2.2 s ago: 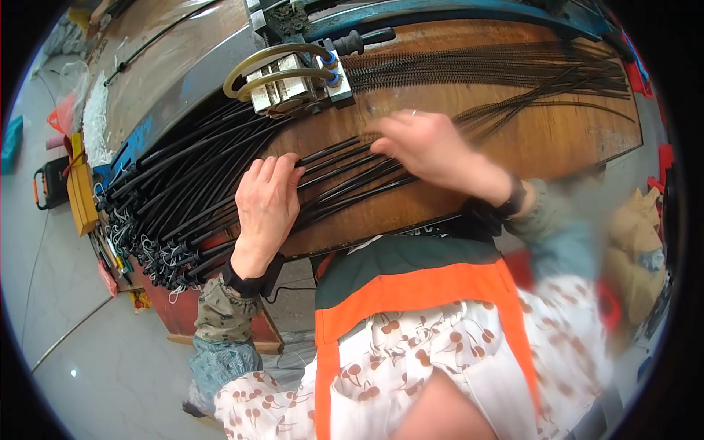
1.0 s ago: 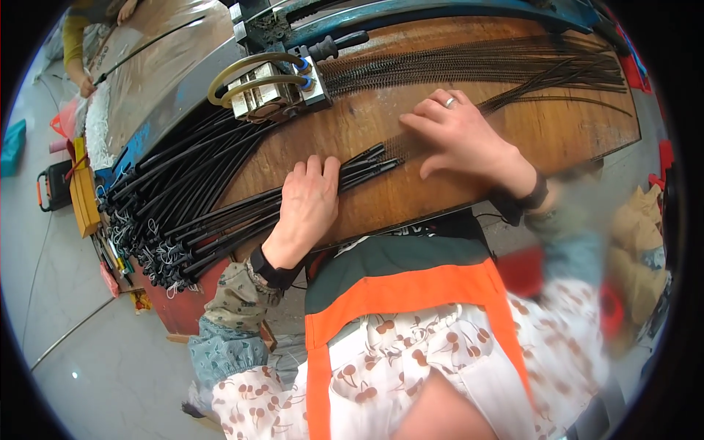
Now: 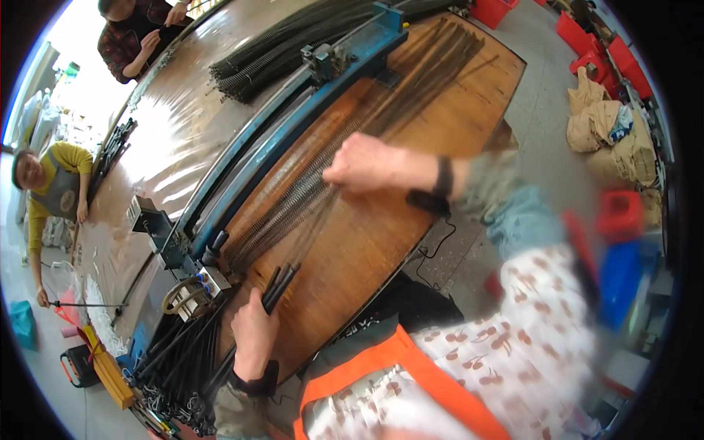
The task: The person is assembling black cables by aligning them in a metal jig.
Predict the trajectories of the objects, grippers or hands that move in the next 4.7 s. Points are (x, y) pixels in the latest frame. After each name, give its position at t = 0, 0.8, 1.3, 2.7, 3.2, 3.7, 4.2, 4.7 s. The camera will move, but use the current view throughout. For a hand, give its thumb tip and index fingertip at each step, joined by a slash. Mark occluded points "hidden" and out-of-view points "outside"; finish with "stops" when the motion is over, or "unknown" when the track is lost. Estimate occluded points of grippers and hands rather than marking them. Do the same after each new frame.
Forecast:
bunch of black cables with springs: (264, 302) (282, 302) (270, 314) (281, 328) (279, 335) (280, 335) (290, 341) (269, 348)
left hand: (274, 299)/(260, 295) (288, 285)/(291, 288) (274, 330)/(264, 317) (292, 328)/(273, 329) (295, 331)/(275, 332) (295, 331)/(277, 319) (305, 329)/(278, 312) (226, 313)/(221, 312)
right hand: (342, 179)/(340, 176) (358, 175)/(343, 169) (356, 217)/(349, 217) (360, 209)/(357, 198) (350, 256)/(351, 235) (357, 253)/(349, 244) (266, 242)/(261, 236) (261, 224)/(254, 219)

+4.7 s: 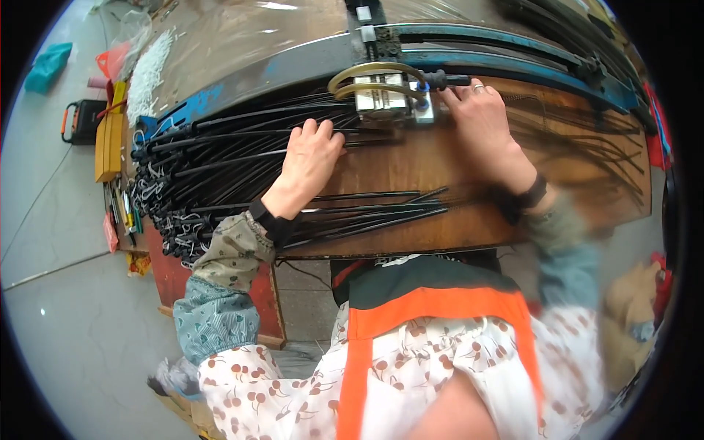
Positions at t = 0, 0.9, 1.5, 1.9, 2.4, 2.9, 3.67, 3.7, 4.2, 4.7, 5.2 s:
black cable with hook: (297, 143) (248, 193) (218, 226) (224, 223) (274, 184) (341, 62) (417, 45) (421, 47) (417, 66) (449, 106) (470, 101)
long coil spring: hidden (465, 155) (403, 161) (408, 172) (461, 159) (551, 99) (584, 110) (586, 111) (582, 136) (597, 152) (598, 155)
left hand: (335, 148)/(333, 144) (256, 194)/(255, 177) (227, 228)/(224, 207) (231, 225)/(229, 204) (269, 195)/(284, 167) (333, 76)/(369, 51) (408, 47)/(446, 36) (409, 50)/(448, 39) (411, 69)/(450, 55) (438, 107)/(475, 91) (463, 106)/(493, 91)
right hand: (451, 105)/(450, 95) (474, 189)/(468, 175) (341, 164)/(309, 154) (328, 186)/(323, 164) (359, 184)/(341, 162) (494, 90)/(500, 57) (566, 113)/(559, 97) (567, 103)/(565, 92) (568, 125)/(565, 116) (583, 140)/(585, 133) (570, 146)/(581, 124)

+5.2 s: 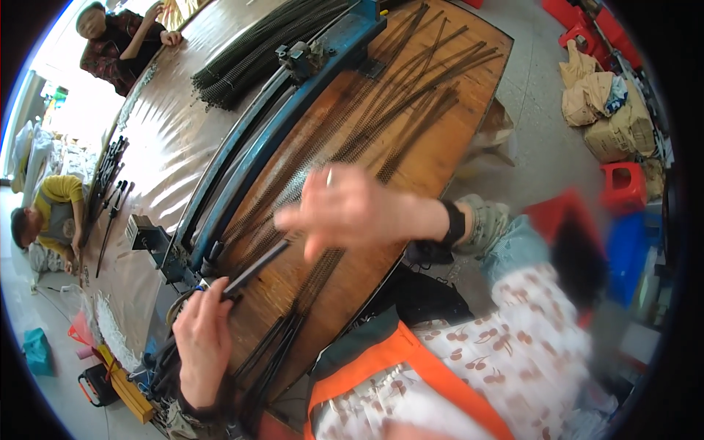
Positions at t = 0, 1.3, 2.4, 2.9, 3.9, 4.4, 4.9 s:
black cable with hook: (215, 299) (107, 355) (139, 378) (142, 327) (145, 322) (149, 311) (149, 309)
long coil spring: (347, 181) (157, 168) (155, 233) (247, 137) (230, 163) (211, 172) hidden
left hand: (218, 302)/(219, 275) (111, 354)/(105, 351) (142, 373)/(135, 367) (163, 271)/(159, 273) (166, 278)/(165, 281) (165, 274)/(164, 279) (165, 271)/(162, 278)
right hand: (302, 230)/(290, 200) (249, 174)/(241, 171) (183, 200)/(182, 199) (295, 71)/(295, 69) (274, 96)/(263, 94) (257, 212)/(244, 208) (237, 236)/(228, 230)

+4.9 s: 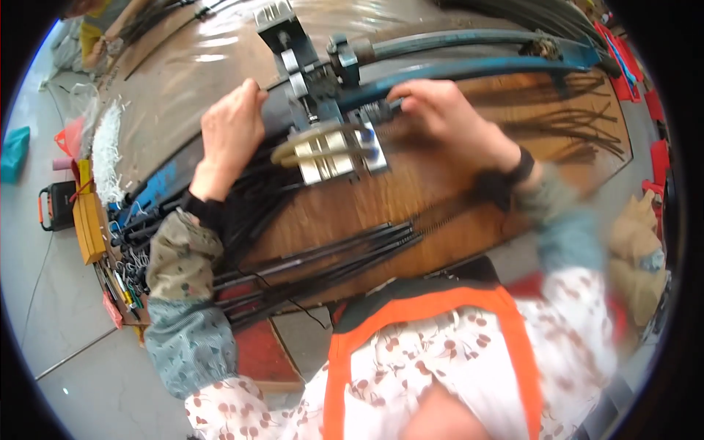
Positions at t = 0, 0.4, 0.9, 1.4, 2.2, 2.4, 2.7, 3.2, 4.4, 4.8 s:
black cable with hook: (215, 126) (157, 90) (157, 90) (157, 90) (157, 90) (157, 90) (157, 90) hidden hidden hidden
black cable with hook: hidden (225, 185) (256, 224) (259, 230) (228, 126) (333, 60) (380, 77) (338, 65) (87, 202) (116, 212)
long coil spring: hidden hidden (447, 174) (439, 156) (477, 79) (506, 100) (557, 126) (529, 120) outside (147, 28)
left hand: (266, 94)/(256, 99) (257, 160)/(254, 153) (310, 208)/(310, 186) (290, 225)/(299, 192) (250, 119)/(266, 89) (331, 70)/(373, 45) (380, 77)/(418, 55) (343, 72)/(383, 45) (86, 212)/(78, 199) (116, 215)/(108, 200)
right hand: (407, 113)/(400, 99) (409, 152)/(402, 145) (412, 201)/(409, 191) (386, 188)/(370, 165) (452, 116)/(458, 70) (479, 114)/(480, 77) (540, 99)/(551, 79) (516, 109)/(520, 93) (273, 75)/(272, 67) (266, 87)/(269, 75)

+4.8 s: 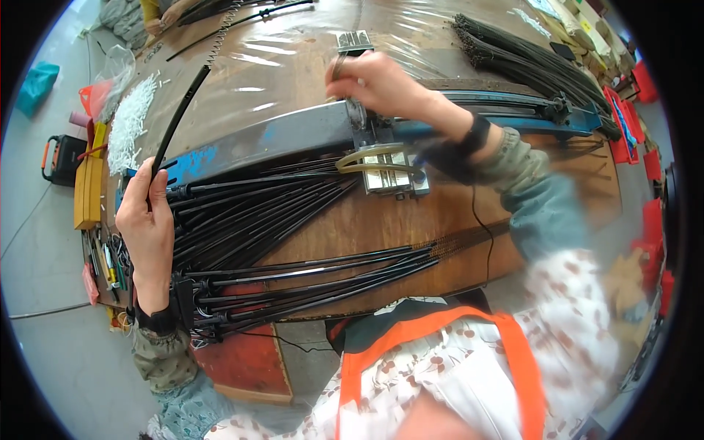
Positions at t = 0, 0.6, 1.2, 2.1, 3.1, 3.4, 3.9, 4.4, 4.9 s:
black cable with hook: (152, 178) (147, 174) (239, 126) (258, 125) hidden hidden (232, 92) stops
black cable with hook: hidden hidden hidden hidden (333, 288) (338, 281) (384, 195) (398, 206) (413, 197)
long coil spring: (236, 11) (269, 24) (451, 92) (467, 95) hidden hidden hidden hidden hidden
long coil spring: hidden hidden hidden hidden (495, 229) (517, 216) (525, 192) (534, 199) (547, 207)
left hand: (157, 175)/(151, 160) (156, 171)/(151, 156) (318, 106)/(305, 109) (315, 108)/(301, 114) (371, 281)/(370, 265) (386, 265)/(399, 242) (382, 203)/(402, 184) (395, 211)/(416, 194) (407, 205)/(426, 188)
right hand: (334, 91)/(335, 83) (343, 94)/(344, 93) (532, 96)/(529, 93) (473, 161)/(469, 139) (444, 240)/(446, 238) (481, 219)/(476, 216) (495, 192)/(499, 188) (505, 209)/(507, 202) (510, 209)/(514, 192)

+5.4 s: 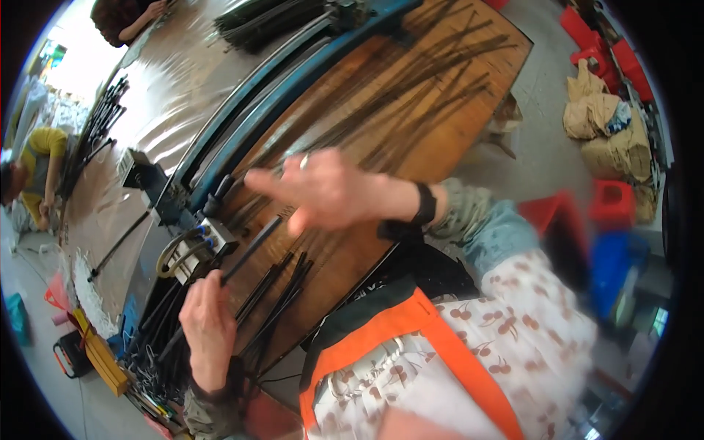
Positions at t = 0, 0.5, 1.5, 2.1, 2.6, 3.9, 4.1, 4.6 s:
black cable with hook: (218, 286) (79, 356) (104, 340) (120, 296) (105, 300) (122, 279) (126, 279) (133, 262)
long coil spring: (352, 165) (165, 85) (141, 105) (259, 75) (224, 102) (267, 80) (261, 96) (261, 96)
left hand: (209, 291)/(208, 276) (83, 356)/(74, 348) (105, 339)/(96, 331) (126, 275)/(120, 265) (111, 282)/(105, 273) (150, 224)/(140, 229) (154, 223)/(149, 226) (148, 228)/(146, 234)
right hand: (284, 213)/(257, 169) (139, 201)/(141, 194) (127, 230)/(127, 223) (315, 24)/(306, 24) (258, 83)/(258, 81) (318, 36)/(308, 31) (302, 64)/(281, 56) (264, 179)/(245, 168)

